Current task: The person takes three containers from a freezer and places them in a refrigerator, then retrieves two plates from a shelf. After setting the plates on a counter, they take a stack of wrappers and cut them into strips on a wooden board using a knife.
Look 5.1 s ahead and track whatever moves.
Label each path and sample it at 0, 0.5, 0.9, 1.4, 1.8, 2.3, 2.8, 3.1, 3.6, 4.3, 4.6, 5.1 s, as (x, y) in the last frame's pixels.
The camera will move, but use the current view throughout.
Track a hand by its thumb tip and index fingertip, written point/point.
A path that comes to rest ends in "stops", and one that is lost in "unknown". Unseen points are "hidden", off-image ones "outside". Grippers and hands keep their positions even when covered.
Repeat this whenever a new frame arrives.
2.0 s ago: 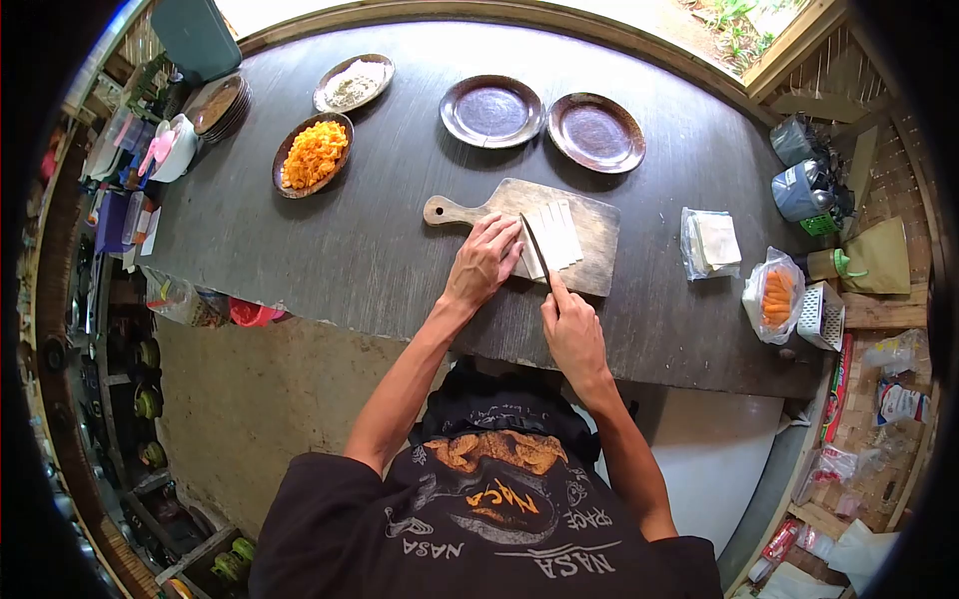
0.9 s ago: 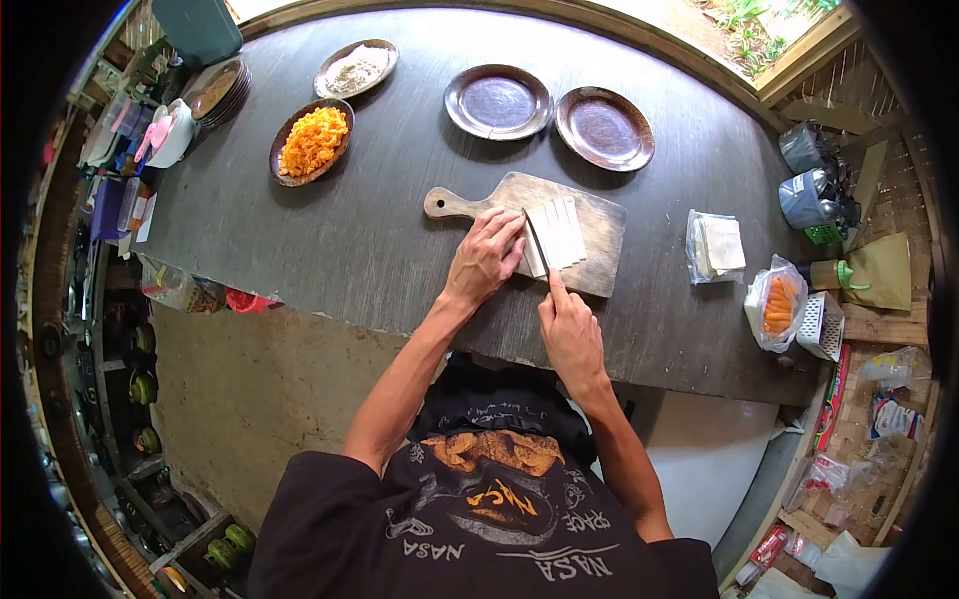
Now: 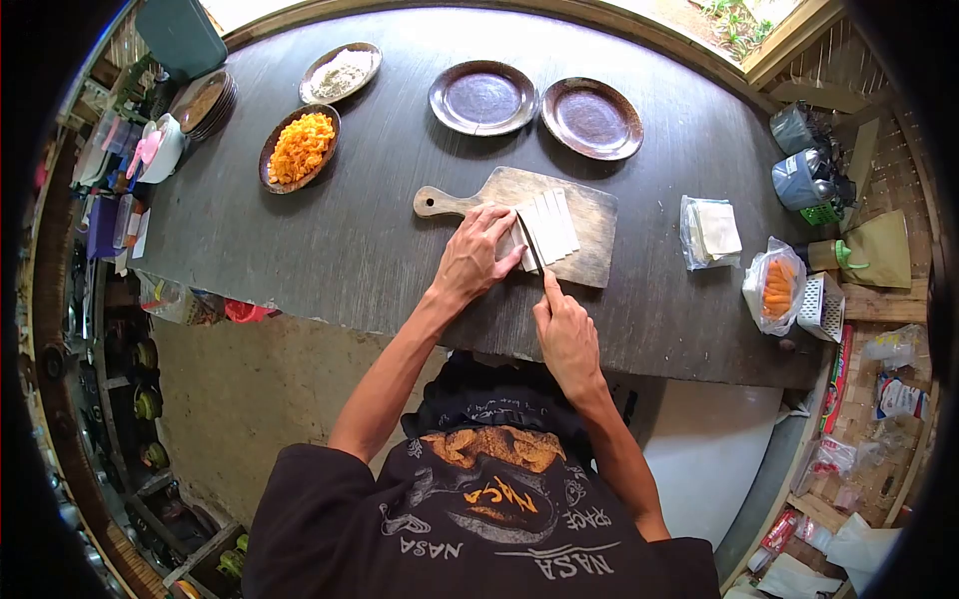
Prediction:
kitchen knife: (536, 258) (534, 253) (538, 265) (537, 265) (535, 270) (537, 277) (538, 280) (540, 280) (539, 284) (547, 299) stops
left hand: (520, 246)/(512, 213) (521, 247)/(512, 212) (522, 253)/(513, 211) (523, 254)/(517, 208) (514, 235)/(516, 210) (517, 243)/(516, 211) (517, 244)/(516, 212) (520, 247)/(518, 211) (521, 248)/(518, 209) (521, 249)/(517, 211) (521, 247)/(517, 208) (525, 257)/(529, 229)
right hand: (538, 300)/(549, 267) (536, 292)/(546, 259) (541, 307)/(551, 275) (539, 303)/(551, 273) (534, 314)/(546, 281) (535, 319)/(546, 283) (538, 321)/(548, 284) (536, 319)/(548, 283) (538, 328)/(549, 291) (550, 346)/(560, 310) stops

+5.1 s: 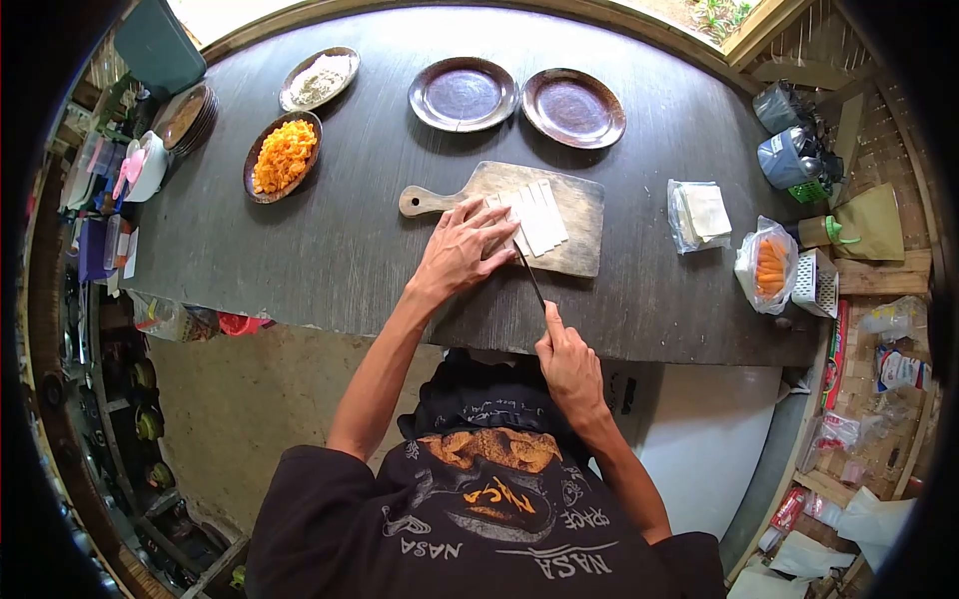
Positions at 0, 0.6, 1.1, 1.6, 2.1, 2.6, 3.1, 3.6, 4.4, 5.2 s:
kitchen knife: (538, 291) (545, 302) (568, 306) (611, 236) (594, 232) (605, 225) (600, 215) (598, 215) (589, 188) (589, 188)
white wrapper strips: (533, 220) (530, 221) (531, 222) (530, 223) (530, 223) (538, 211) (525, 211) (528, 210) (518, 198) (491, 196)
left hand: (513, 250)/(516, 222) (512, 252)/(515, 219) (510, 253)/(514, 214) (530, 266)/(489, 198) (519, 269)/(490, 203) (570, 230)/(532, 181) (522, 223)/(485, 187) (529, 226)/(500, 197) (516, 216)/(498, 195) (495, 207)/(467, 169)
right hand: (542, 335)/(550, 297) (554, 348)/(561, 310) (573, 344)/(577, 308) (600, 260)/(612, 252) (585, 267)/(599, 252) (599, 251)/(616, 226) (597, 248)/(610, 227) (591, 237)/(608, 214) (530, 218)/(537, 215) (510, 203)/(515, 188)

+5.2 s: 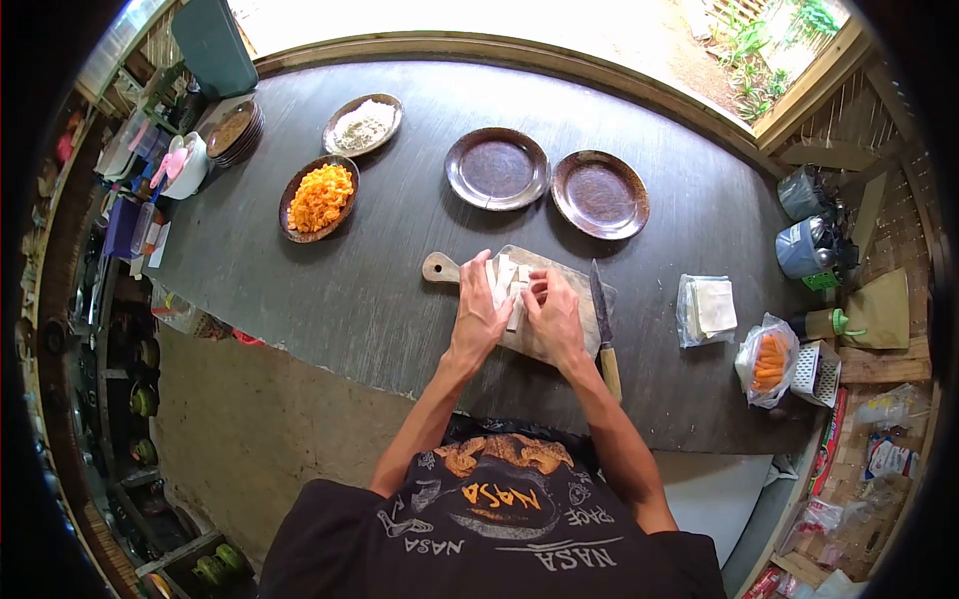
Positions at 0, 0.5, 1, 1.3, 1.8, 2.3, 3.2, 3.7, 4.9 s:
kitchen knife: (604, 325) (604, 325) (604, 325) (604, 325) (604, 325) (604, 325) (577, 335) (579, 333) (597, 312)
small folded wrapper piece: hidden (530, 277) (553, 307) (553, 311) (558, 314) (561, 315) hidden hidden (544, 309)
left hand: (511, 291)/(490, 252) (519, 300)/(513, 282) (518, 292)/(518, 272) (514, 290)/(511, 278) (520, 294)/(518, 280) (544, 291)/(546, 274) (552, 321)/(561, 300) (553, 319)/(559, 300) (473, 291)/(467, 273)
right hand: (527, 288)/(533, 273) (527, 278)/(531, 266) (561, 304)/(567, 298) (562, 318)/(571, 310) (563, 309)/(565, 305) (570, 308)/(571, 299) (586, 361)/(588, 339) (587, 360)/(589, 337) (586, 336)/(603, 312)

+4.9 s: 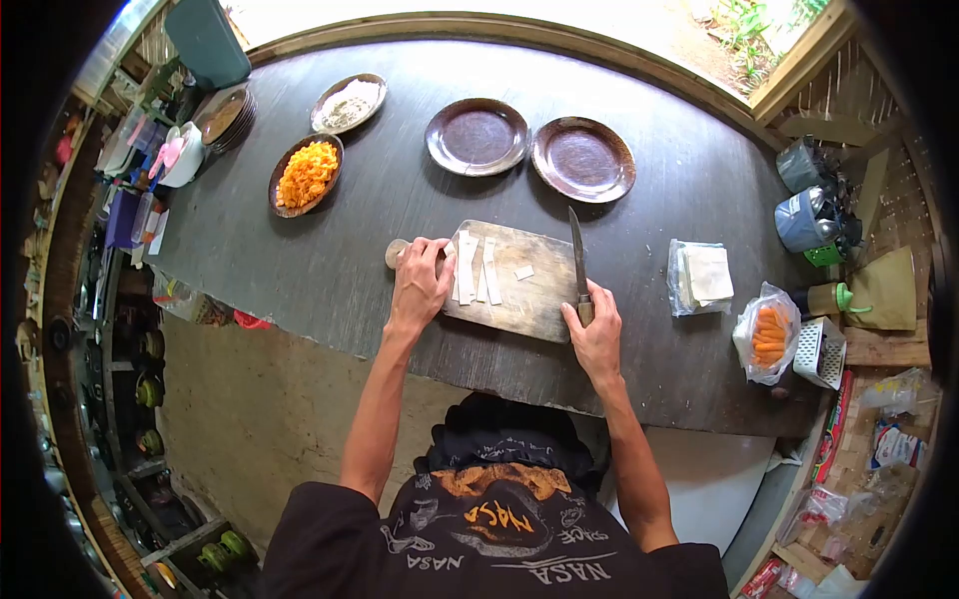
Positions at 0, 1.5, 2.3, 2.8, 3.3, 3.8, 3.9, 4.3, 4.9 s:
kitchen knife: (580, 276) (552, 308) (544, 300) stops
left hand: (451, 255)/(445, 238) (519, 288)/(522, 268) stops
right hand: (568, 301)/(586, 275) (571, 353)/(570, 322) (562, 344)/(560, 312) (569, 351)/(565, 320) (562, 351)/(561, 317) stops

